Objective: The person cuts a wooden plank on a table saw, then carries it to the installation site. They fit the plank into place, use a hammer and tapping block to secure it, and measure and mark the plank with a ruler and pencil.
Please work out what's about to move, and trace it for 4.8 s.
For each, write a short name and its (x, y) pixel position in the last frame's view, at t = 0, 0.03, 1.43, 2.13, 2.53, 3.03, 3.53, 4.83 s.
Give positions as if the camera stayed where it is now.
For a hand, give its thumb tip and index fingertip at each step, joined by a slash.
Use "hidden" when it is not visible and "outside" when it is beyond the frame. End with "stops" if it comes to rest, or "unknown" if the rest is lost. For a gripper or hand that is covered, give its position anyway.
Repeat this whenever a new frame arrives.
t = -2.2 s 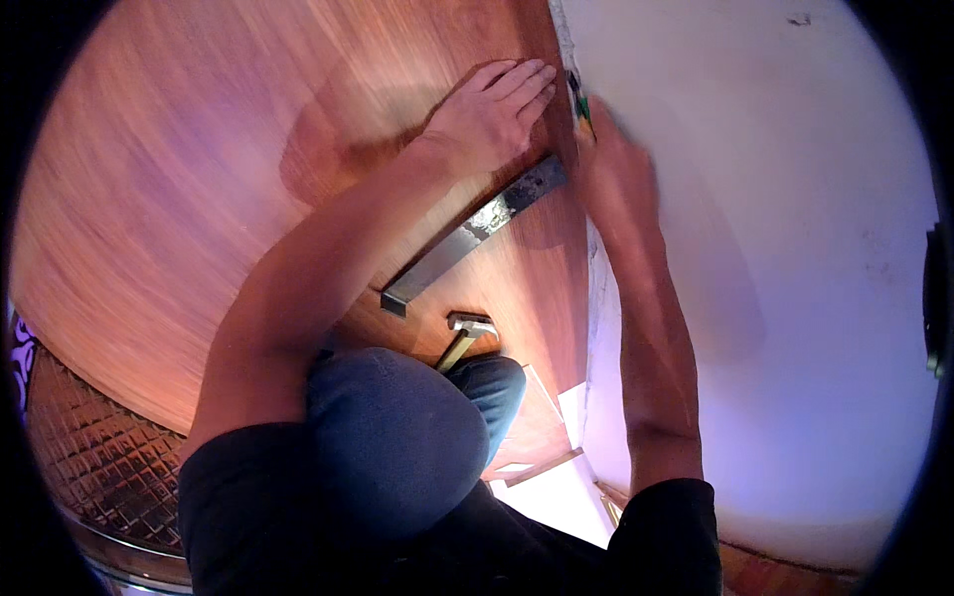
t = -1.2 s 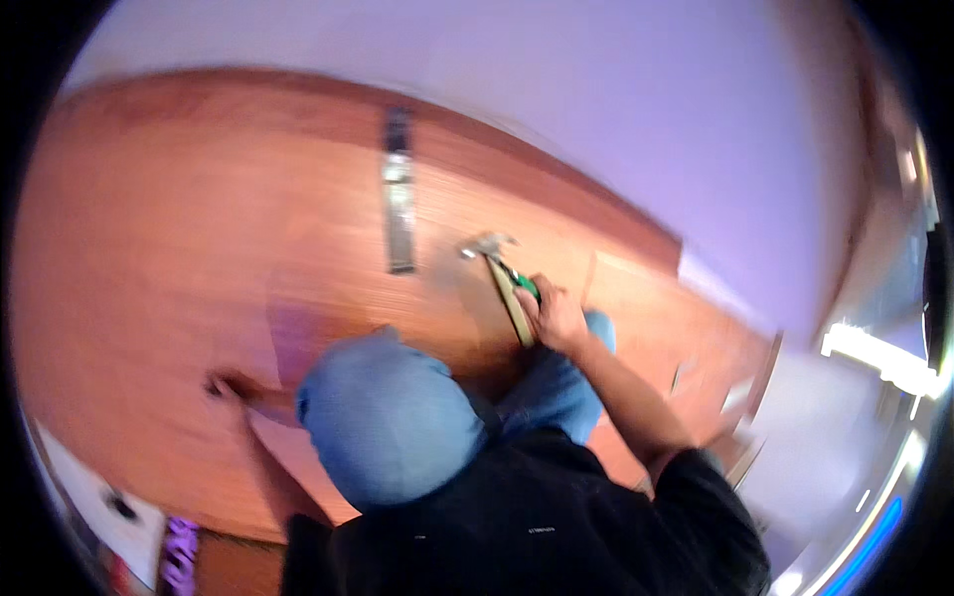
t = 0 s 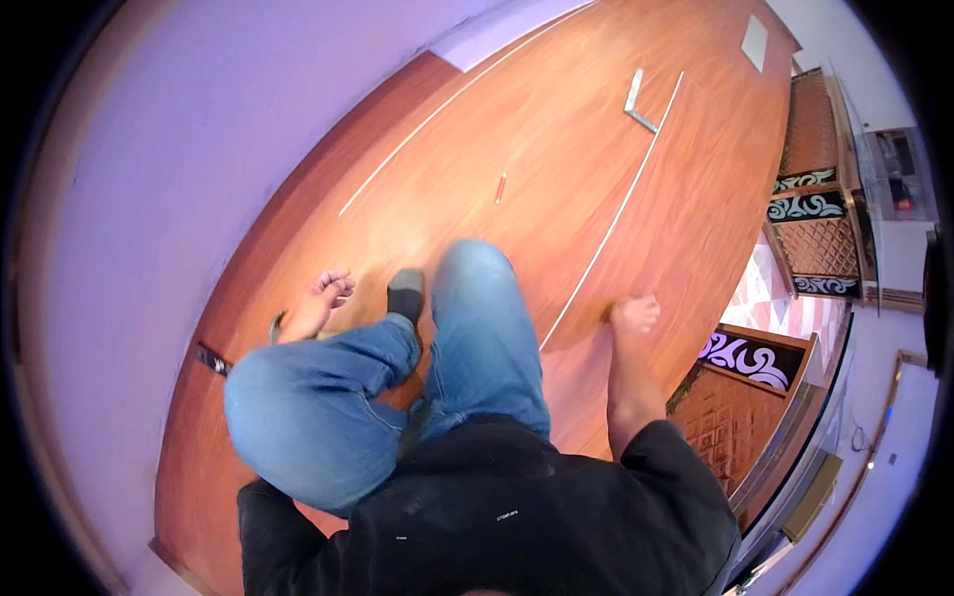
red pencil: (501, 188) (501, 188) hidden hidden hidden (724, 88) (680, 98) hidden
wood laminate plank: (663, 231) (663, 231) (663, 231) (671, 214) (725, 139) (692, 79) (682, 42) (682, 42)
wood laminate plank: (470, 127) (470, 127) (477, 94) (526, 53) stops
left hand: (342, 278)/(349, 273) (343, 271)/(348, 266) (412, 163)/(404, 171) (568, 123)/(569, 111) (576, 96)/(575, 81) (568, 102)/(570, 86) (565, 115)/(569, 100) (528, 84)/(531, 75)
right hand: (630, 293)/(646, 295) (627, 279)/(644, 279) (628, 346)/(626, 358) (656, 345)/(645, 359) (729, 217)/(722, 228) (713, 100)/(707, 105) (674, 121)/(675, 121) (663, 112)/(665, 120)

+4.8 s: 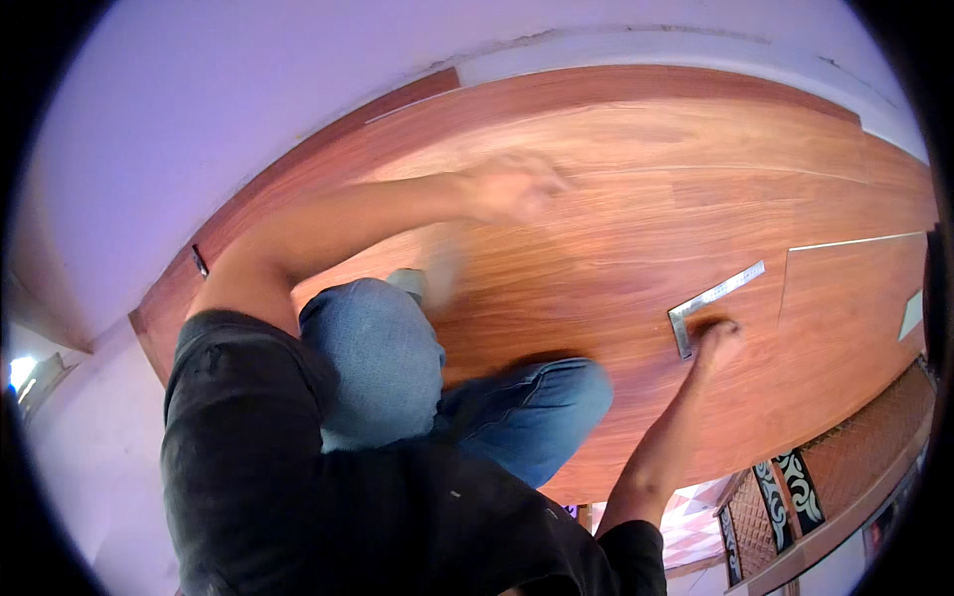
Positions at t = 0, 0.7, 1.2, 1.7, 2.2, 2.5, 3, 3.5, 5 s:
red pencil: hidden (587, 288) hidden hidden hidden hidden hidden (511, 250) (549, 271)
metal try square: (711, 295) (598, 212) (450, 146) (450, 130) (449, 129) (447, 130) (451, 131) (497, 180) (536, 214)
wood laminate plank: (641, 116) (639, 118) (612, 103) stops
left hand: (541, 205)/(566, 186) (458, 171)/(470, 164) (440, 102)/(430, 82) (444, 94)/(435, 85) (442, 94)/(434, 86) (436, 92)/(426, 78) (441, 92)/(430, 78) (475, 156)/(480, 122) (497, 211)/(523, 191)
right hand: (730, 321)/(726, 324) (563, 271)/(584, 263) (465, 205)/(479, 179) (469, 194)/(481, 167) (467, 193)/(476, 168) (466, 194)/(474, 164) (465, 200)/(477, 166) (504, 242)/(522, 216) (543, 264)/(553, 239)

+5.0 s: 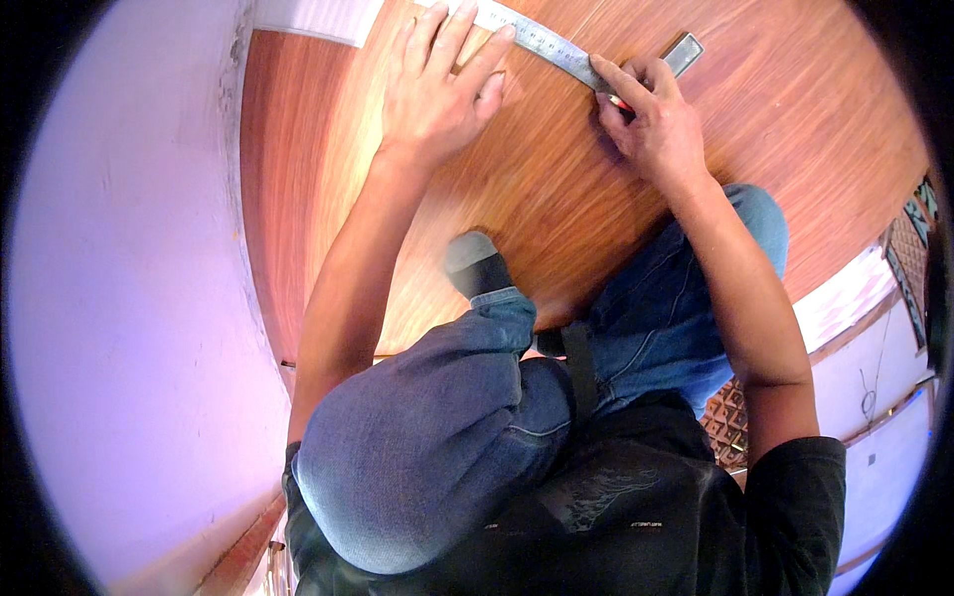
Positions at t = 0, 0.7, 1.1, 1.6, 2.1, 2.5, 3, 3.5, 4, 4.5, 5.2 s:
red pencil: (622, 104) (616, 103) (629, 109) (620, 104) (628, 101) outside outside outside outside outside outside
metal try square: (549, 46) (539, 46) (541, 42) (546, 50) (535, 41) (551, 49) (547, 43) (547, 42) (547, 47) (557, 48) outside
left hand: (494, 79)/(502, 32) (489, 77)/(509, 36) (496, 79)/(515, 37) (490, 77)/(510, 34) (491, 83)/(512, 37) (507, 92)/(523, 34) (510, 91)/(523, 32) (507, 90)/(519, 32) (504, 91)/(520, 34) (507, 85)/(528, 28) outside
right hand: (607, 99)/(594, 60) (604, 98)/(592, 62) (609, 101)/(597, 65) (604, 102)/(593, 65) (609, 95)/(602, 57) outside outside outside outside outside outside

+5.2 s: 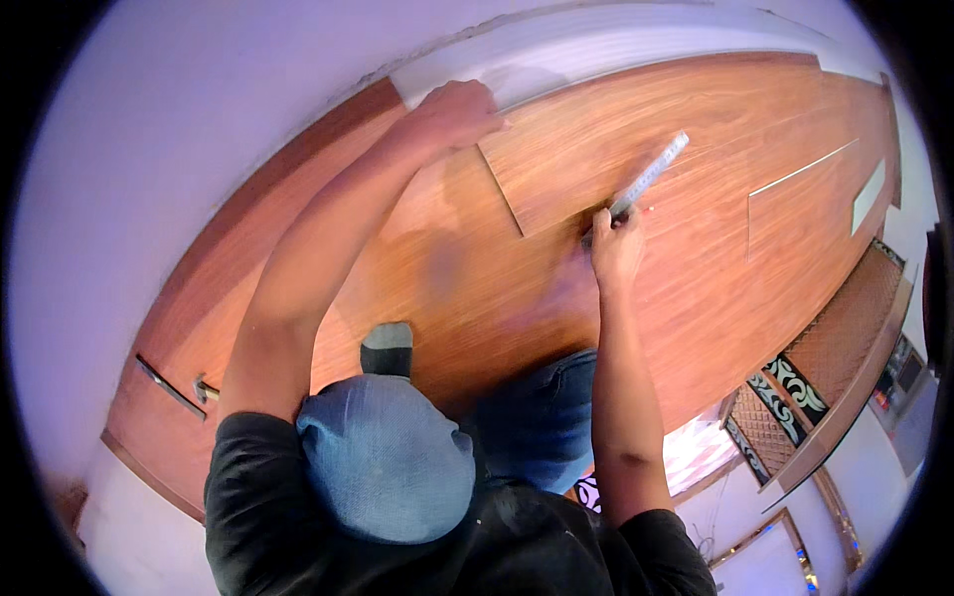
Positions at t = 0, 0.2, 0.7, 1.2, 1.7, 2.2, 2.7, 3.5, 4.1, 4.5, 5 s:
red pencil: (608, 172) (617, 178) (651, 175) (804, 201) (794, 193) (786, 204) (822, 98) (813, 78) stops
metal try square: (641, 182) (611, 135) (618, 140) (798, 170) (784, 161) (772, 175) (809, 74) (797, 55) stops
wood laminate plank: (656, 112) (624, 91) (642, 82) (738, 87) stops
left hand: (504, 128)/(483, 119) (445, 98)/(420, 97) (564, 121)/(569, 85) (640, 104)/(656, 77) (639, 92)/(642, 67) (787, 43)/(793, 37) stops
right hand: (601, 212)/(613, 209) (577, 182)/(589, 174) (625, 193)/(645, 166) (791, 193)/(799, 191) (782, 180)/(793, 180) (775, 190)/(781, 192) (813, 95)/(819, 88) (807, 80)/(809, 72) stops

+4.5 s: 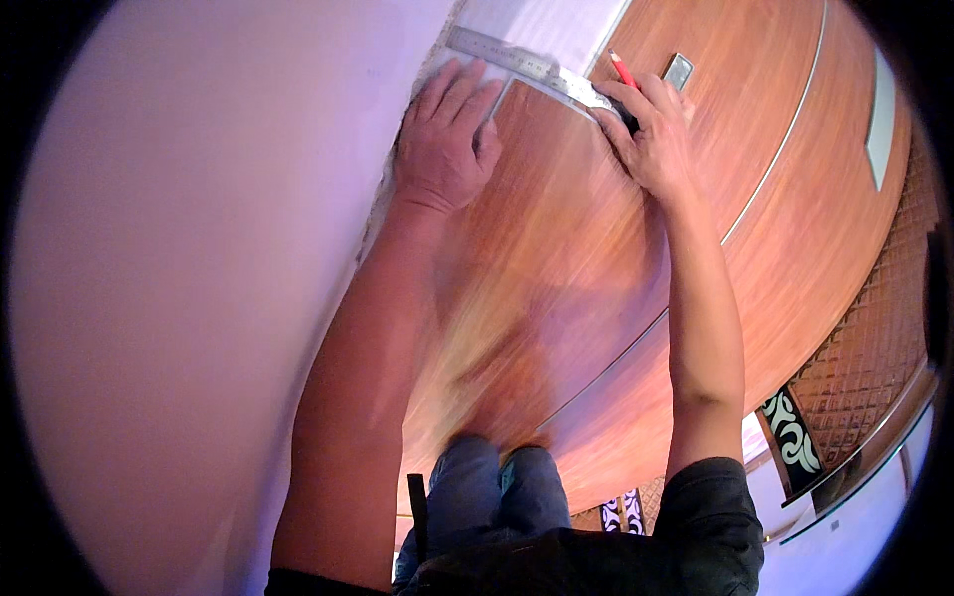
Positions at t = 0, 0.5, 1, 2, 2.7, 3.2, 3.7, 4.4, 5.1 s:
red pencil: (623, 72) (619, 74) (689, 90) (676, 177) (675, 183) (678, 183) (677, 182) (682, 186) (554, 72)
metal try square: (549, 74) (545, 73) (577, 107) (629, 173) (638, 167) (639, 164) (633, 163) (627, 157) (622, 168)
left hand: (482, 123)/(496, 81) (482, 123)/(492, 83) (483, 115)/(490, 79) (575, 189)/(593, 151) (562, 188)/(591, 146) (561, 187)/(585, 143) (561, 185)/(588, 144) (568, 186)/(590, 141) (581, 185)/(597, 143)
right hand: (599, 111)/(601, 84) (598, 110)/(602, 85) (665, 132)/(670, 114) (642, 191)/(658, 177) (648, 196)/(656, 192) (647, 193)/(659, 191) (645, 192)/(656, 190) (650, 191)/(660, 186) (554, 57)/(554, 80)

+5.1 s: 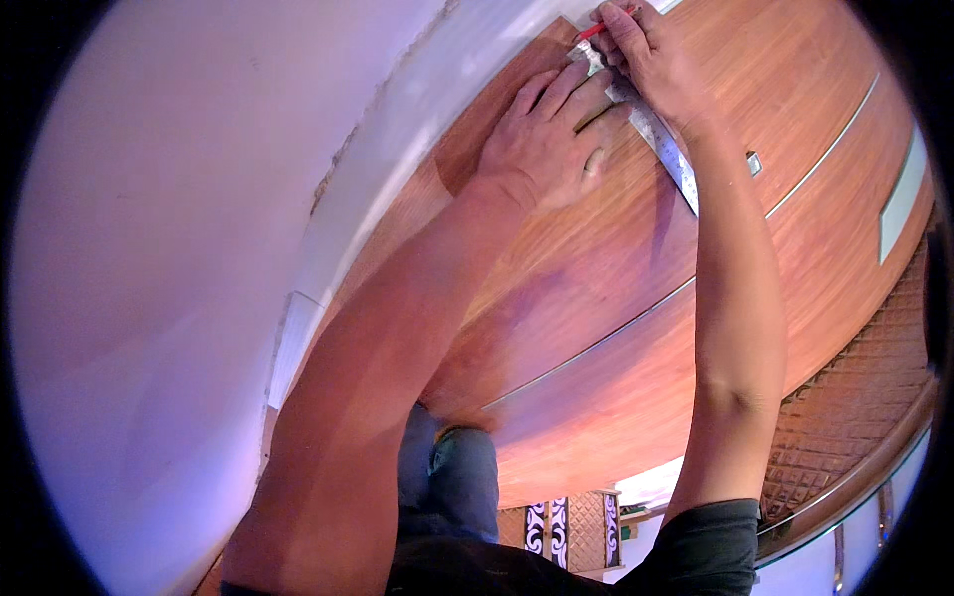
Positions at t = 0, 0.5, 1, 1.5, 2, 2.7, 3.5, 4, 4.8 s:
red pencil: (601, 25) (590, 34) (656, 122) (695, 198) (715, 179) hidden hidden hidden hidden
metal try square: (653, 134) (655, 142) (665, 141) (637, 134) (706, 297) (672, 461) (592, 518) stops
wood laminate plank: (783, 298) (783, 298) (783, 298) (783, 298) (783, 298) (783, 298) (783, 298) (640, 385) (401, 440)
left hand: (596, 151)/(625, 112) (597, 152)/(629, 112) (603, 150)/(636, 110) (574, 160)/(604, 119) (415, 313)/(358, 262) (504, 380)/(485, 366) (517, 385)/(504, 363) (517, 400)/(522, 381) (322, 445)/(330, 436)
right hand: (606, 9)/(597, 35) (590, 13)/(595, 34) (637, 10)/(635, 15) (670, 197)/(680, 183) (686, 191)/(695, 175) (699, 373)/(710, 365) (680, 314)/(683, 326) (661, 337)/(661, 336) (546, 366)/(540, 368)

